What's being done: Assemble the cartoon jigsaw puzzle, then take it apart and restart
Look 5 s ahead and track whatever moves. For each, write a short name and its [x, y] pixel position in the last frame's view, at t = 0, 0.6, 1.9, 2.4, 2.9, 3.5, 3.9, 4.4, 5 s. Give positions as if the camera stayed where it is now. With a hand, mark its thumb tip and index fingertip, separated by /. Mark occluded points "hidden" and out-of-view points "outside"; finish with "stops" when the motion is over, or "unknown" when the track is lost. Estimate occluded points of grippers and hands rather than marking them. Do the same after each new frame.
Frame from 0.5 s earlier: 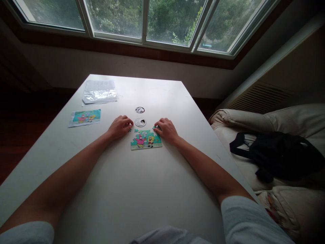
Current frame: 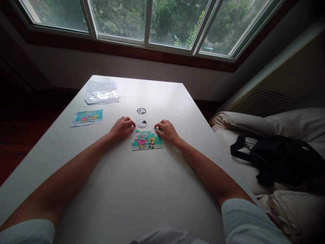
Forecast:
partly assembled cartoon jigsaw puzzle: [147, 141] [149, 141] [155, 141] [159, 143] [159, 145] [159, 145] [159, 145] [154, 142] [154, 142]
small teal jigsaw piece: hidden [158, 127] [162, 125] [157, 129] [151, 135] [152, 136] [152, 136] hidden hidden
left hand: [133, 128]/[135, 128] [145, 145]/[146, 145] [151, 161]/[153, 150] [156, 162]/[159, 150] [156, 163]/[159, 150] [157, 163]/[159, 150] [156, 163]/[159, 150] [155, 158]/[156, 146] [152, 156]/[153, 145]
right hand: [156, 130]/[155, 128] [158, 128]/[156, 126] [162, 123]/[161, 122] [158, 128]/[158, 127] [152, 135]/[150, 134] [151, 135]/[150, 134] [152, 135]/[151, 135] [170, 121]/[169, 121] [172, 128]/[170, 127]

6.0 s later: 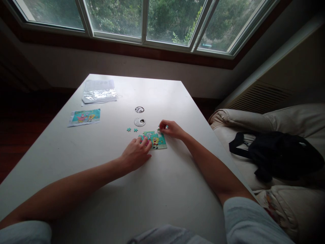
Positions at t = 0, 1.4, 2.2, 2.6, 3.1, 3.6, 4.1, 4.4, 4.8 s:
right hand: [161, 131]/[161, 130] [155, 129]/[154, 128] [172, 120]/[170, 120] [170, 127]/[172, 128] [169, 127]/[169, 128] [171, 136]/[174, 137] [165, 125]/[166, 124] [165, 125]/[166, 125] [163, 125]/[163, 125]

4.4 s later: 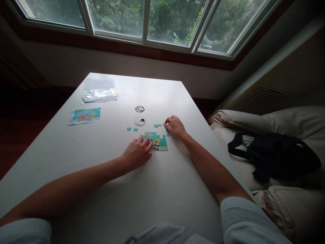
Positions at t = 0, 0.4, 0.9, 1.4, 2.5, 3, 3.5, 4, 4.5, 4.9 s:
small teal jigsaw piece: [156, 125] [156, 125] [156, 125] [156, 125] [156, 125] [156, 125] [156, 125] [156, 126] [151, 130] [149, 130]
small teal jigsaw piece: [165, 124] [164, 124] [150, 133] [148, 135] hidden hidden hidden hidden hidden hidden
left hand: [150, 153]/[152, 144] [151, 154]/[152, 145] [152, 155]/[154, 146] [152, 155]/[152, 148] [151, 152]/[152, 140] [150, 151]/[150, 137] [147, 139]/[148, 133] [141, 130]/[143, 129] stops
right hand: [165, 124]/[166, 124] [164, 125]/[163, 124] [152, 131]/[148, 130] [149, 134]/[147, 134] [168, 120]/[165, 119] [168, 127]/[169, 128] [163, 126]/[161, 125] [157, 127]/[157, 126] [153, 130]/[151, 128] [150, 131]/[148, 127]

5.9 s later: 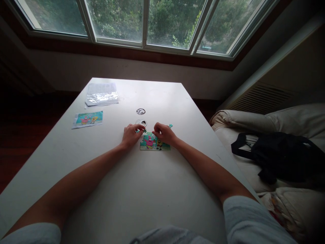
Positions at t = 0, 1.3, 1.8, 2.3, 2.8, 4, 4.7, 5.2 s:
small teal jigsaw piece: [160, 126] [160, 126] [160, 126] [160, 126] [160, 126] [150, 131] [141, 129] [141, 132]
right hand: [154, 133]/[157, 132] [155, 134]/[155, 135] [168, 129]/[167, 128] [166, 130]/[166, 129] [163, 129]/[162, 128] [151, 133]/[155, 132] [153, 135]/[152, 135] [152, 137]/[151, 136]

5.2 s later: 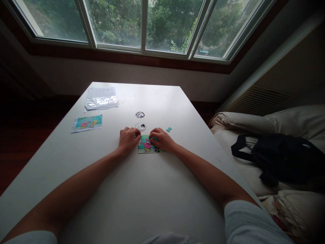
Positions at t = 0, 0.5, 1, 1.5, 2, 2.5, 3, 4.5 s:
left hand: [140, 136]/[140, 136] [139, 135]/[140, 134] [140, 138]/[142, 138] [140, 137]/[142, 136] [140, 135]/[142, 134] [140, 135]/[140, 135] [141, 136]/[143, 135] [146, 143]/[148, 139]
right hand: [151, 141]/[150, 140] [151, 141]/[150, 140] [151, 141]/[149, 140] [149, 145]/[148, 140] [149, 142]/[148, 138] [149, 142]/[147, 138] [154, 136]/[152, 134] [169, 129]/[165, 129]

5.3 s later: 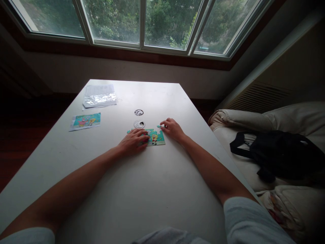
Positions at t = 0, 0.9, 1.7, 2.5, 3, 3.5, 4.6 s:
small teal jigsaw piece: [162, 125] [165, 125] [170, 124] [169, 124] [161, 128] [160, 130] [160, 131]
right hand: [162, 128]/[161, 126] [163, 126]/[160, 125] [174, 121]/[170, 119] [169, 124]/[170, 124] [162, 129]/[162, 129] stops

